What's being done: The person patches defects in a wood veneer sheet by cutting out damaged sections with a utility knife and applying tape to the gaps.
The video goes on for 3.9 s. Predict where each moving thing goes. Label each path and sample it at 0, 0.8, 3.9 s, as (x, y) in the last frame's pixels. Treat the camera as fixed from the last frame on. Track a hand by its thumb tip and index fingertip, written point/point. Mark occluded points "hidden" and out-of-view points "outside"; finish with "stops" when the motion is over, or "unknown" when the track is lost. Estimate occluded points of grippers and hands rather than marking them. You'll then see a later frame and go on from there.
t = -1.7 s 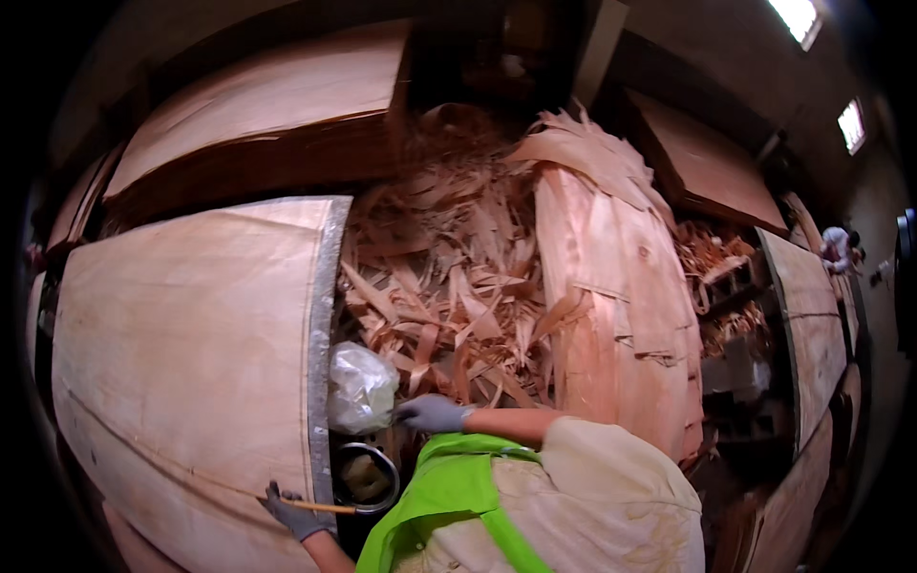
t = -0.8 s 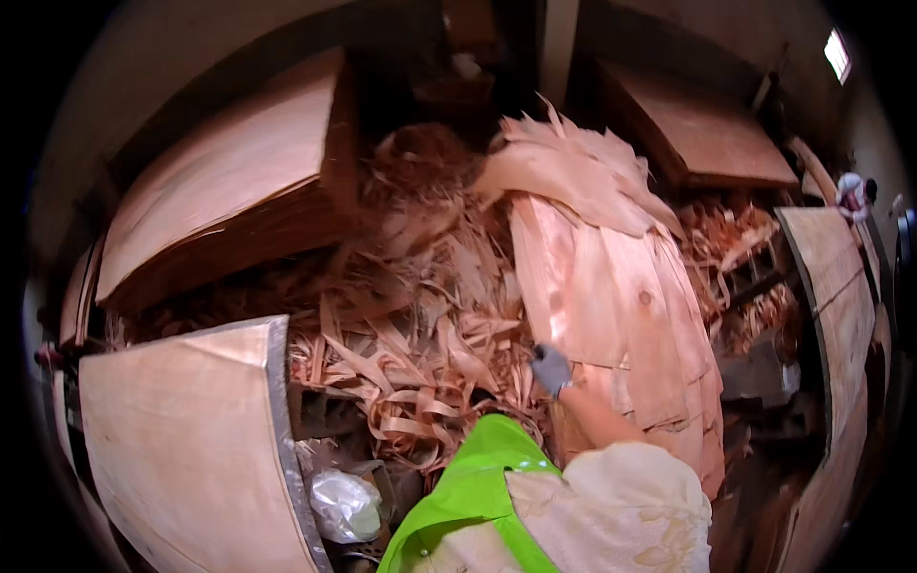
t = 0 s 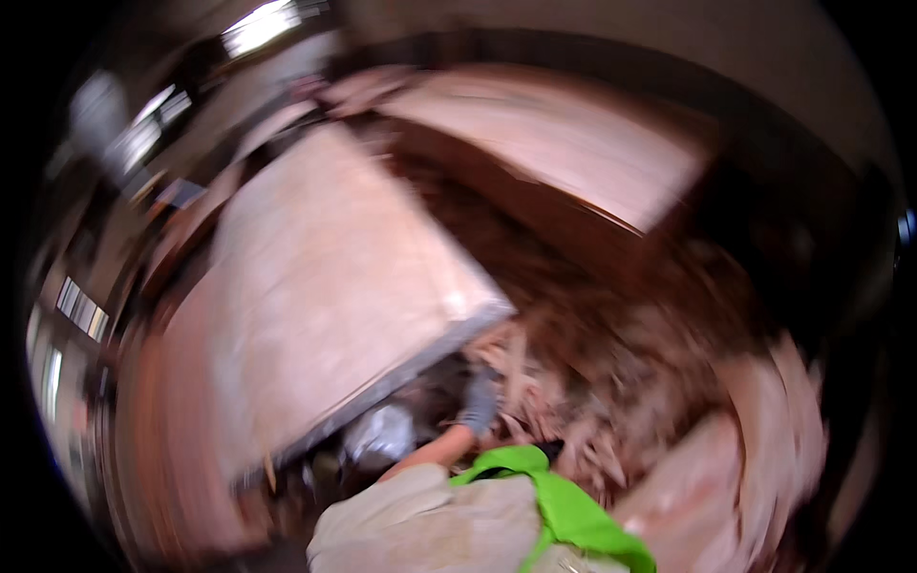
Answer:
left hand: (489, 383)/(491, 382) (622, 393)/(629, 385) (814, 417)/(806, 416)
right hand: (728, 523)/(726, 526) outside unknown

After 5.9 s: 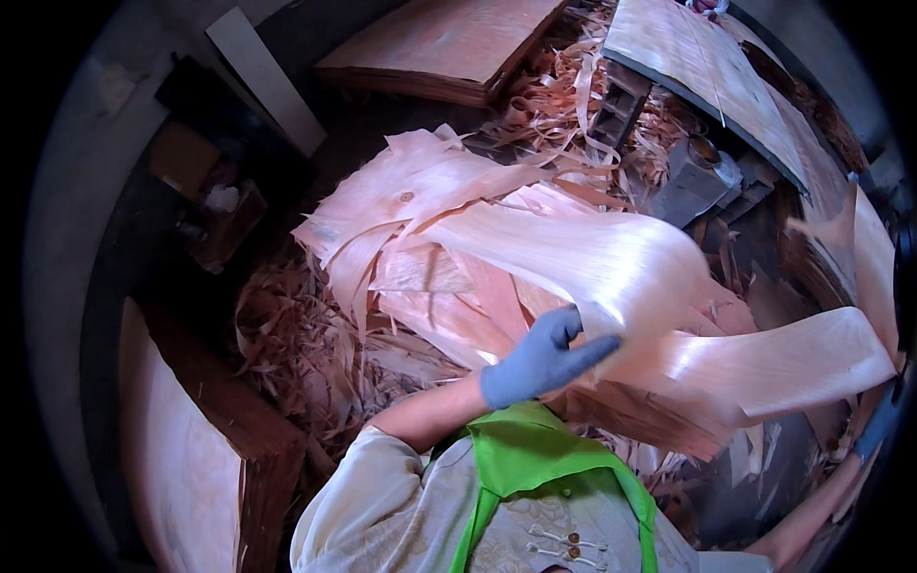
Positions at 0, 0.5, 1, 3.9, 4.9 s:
wide ragged veneer strip: (602, 265) (191, 215) (157, 434) outside hidden
left hand: (607, 346)/(611, 337) (109, 304)/(117, 271) (121, 495)/(111, 476) outside unknown

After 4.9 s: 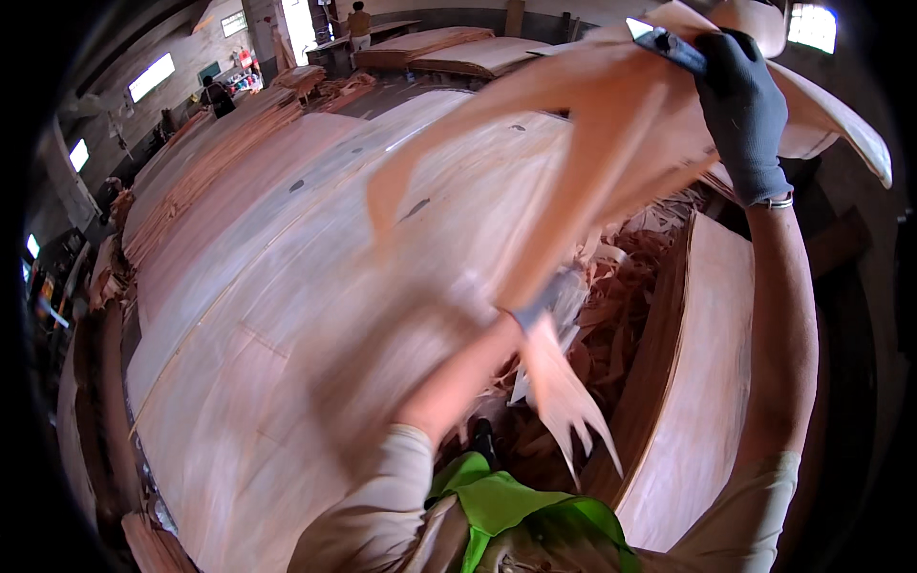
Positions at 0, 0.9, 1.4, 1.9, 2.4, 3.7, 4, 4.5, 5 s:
black utility knife: (666, 46) (421, 160) (549, 280) (689, 313) (659, 280) (575, 99) (562, 113) (543, 130) (535, 123)
long curled veneer strip with knot: (673, 122) (381, 320) (328, 377) stops
wide ragged veneer strip: hidden hidden (443, 220) (451, 241) (442, 250) (524, 122) (535, 145) (529, 163) (516, 153)
left hand: (568, 272)/(559, 264) (401, 353)/(393, 336) (496, 288)/(488, 282) (490, 246)/(472, 226) (455, 231)/(440, 206) (550, 134)/(546, 128) (572, 160)/(564, 153) (515, 169)/(494, 160) (489, 157)/(484, 155)
right hand: (699, 60)/(702, 42) (443, 140)/(433, 129) (560, 271)/(555, 272) (694, 323)/(688, 317) (666, 279)/(660, 277) (578, 103)/(570, 96) (565, 115)/(562, 110) (551, 135)/(548, 128) (544, 129)/(541, 126)

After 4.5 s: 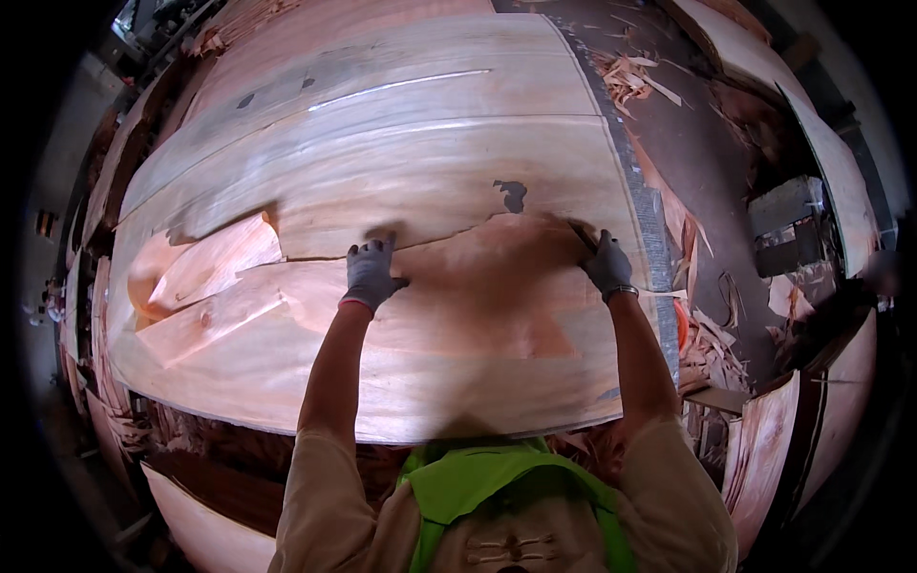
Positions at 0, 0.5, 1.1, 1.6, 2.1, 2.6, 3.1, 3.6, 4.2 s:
black utility knife: (583, 235) (591, 209) (591, 156) (446, 180) (540, 188) (607, 234) (448, 179) (569, 223) (569, 165)
wide ragged veneer strip: (444, 286) (450, 248) (444, 219) (431, 225) stops
left hand: (403, 281)/(389, 238) (389, 226)/(389, 216) (461, 208)/(446, 184) (441, 201)/(428, 179) (440, 204)/(443, 182) (450, 201)/(441, 180) (447, 201)/(439, 176) (444, 206)/(450, 182) (442, 205)/(448, 182)
right hand: (582, 259)/(600, 238) (590, 235)/(598, 223) (587, 174)/(593, 164) (465, 179)/(468, 179) (550, 195)/(549, 191) (603, 250)/(606, 242) (456, 199)/(460, 196) (587, 227)/(574, 224) (570, 184)/(582, 160)

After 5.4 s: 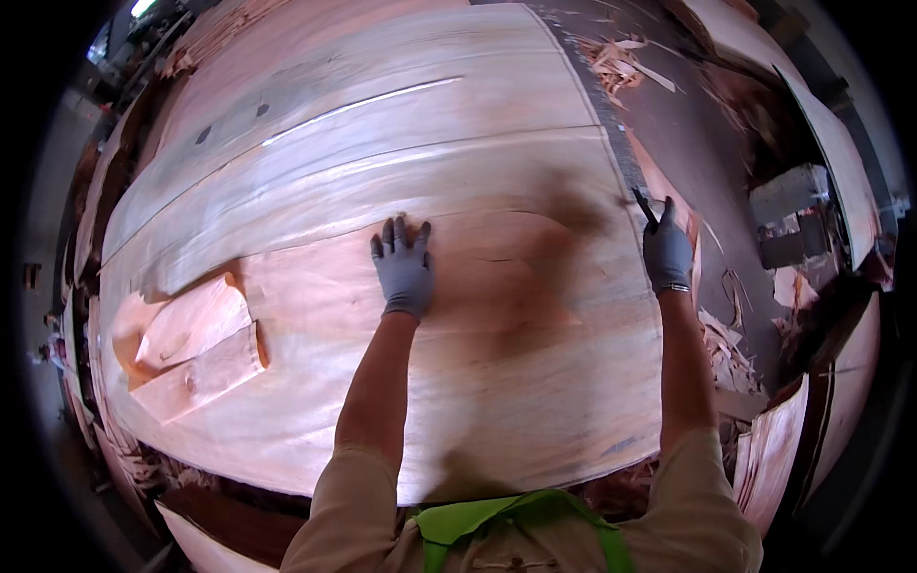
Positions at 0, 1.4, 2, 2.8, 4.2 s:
black utility knife: (643, 208) (512, 207) (404, 429) (270, 451) (223, 237)
long curled veneer strip with knot: (193, 348) (193, 348) (193, 348) (116, 326) (168, 281)
wide ragged veneer strip: (408, 279) (387, 299) (332, 462) (218, 390) (189, 321)
leaf-shaped veneer patch: (509, 236) (479, 231) (489, 233) stops
left hand: (425, 250)/(427, 223) (383, 340)/(385, 336) (324, 456)/(320, 437) (148, 331)/(122, 305) (206, 316)/(200, 299)
right hand: (653, 220)/(665, 198) (517, 233)/(522, 217) (410, 429)/(407, 417) (271, 443)/(262, 431) (221, 249)/(228, 239)

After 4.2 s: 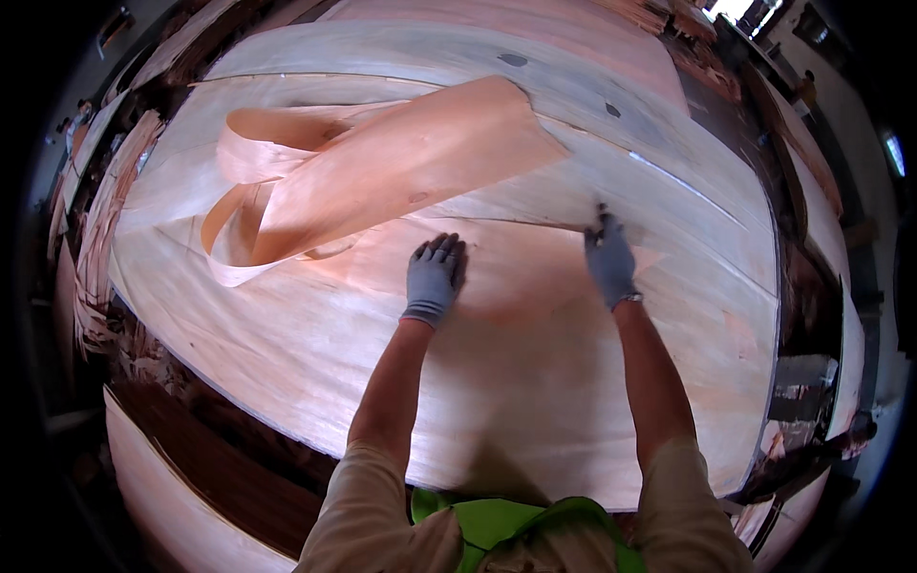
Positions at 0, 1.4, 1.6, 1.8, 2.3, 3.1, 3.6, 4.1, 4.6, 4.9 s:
black utility knife: (600, 218) (573, 288) (482, 240) (453, 224) (536, 291) (650, 246) (534, 247) (529, 249) (532, 248) (543, 250)
wide ragged veneer strip: (473, 265) (460, 268) (460, 268) (460, 268) (460, 268) (460, 268) (397, 279) (353, 359) (238, 485) (238, 485)
triangular veneer offcut: hidden hidden hidden hidden (600, 257) (648, 224) (669, 233) stops
left hand: (462, 265)/(460, 238) (457, 254)/(449, 227) (460, 253)/(446, 221) (463, 258)/(448, 223) (459, 256)/(460, 232) (459, 255)/(460, 230) (377, 292)/(398, 260) (271, 411)/(270, 400) (377, 244)/(380, 217) (355, 225)/(359, 207)
right hand: (591, 226)/(597, 222) (570, 310)/(576, 283) (489, 260)/(492, 250) (460, 244)/(464, 241) (545, 295)/(529, 282) (641, 253)/(634, 259) (537, 273)/(542, 268) (533, 271)/(539, 269) (532, 273)/(541, 267) (536, 265)/(547, 265)

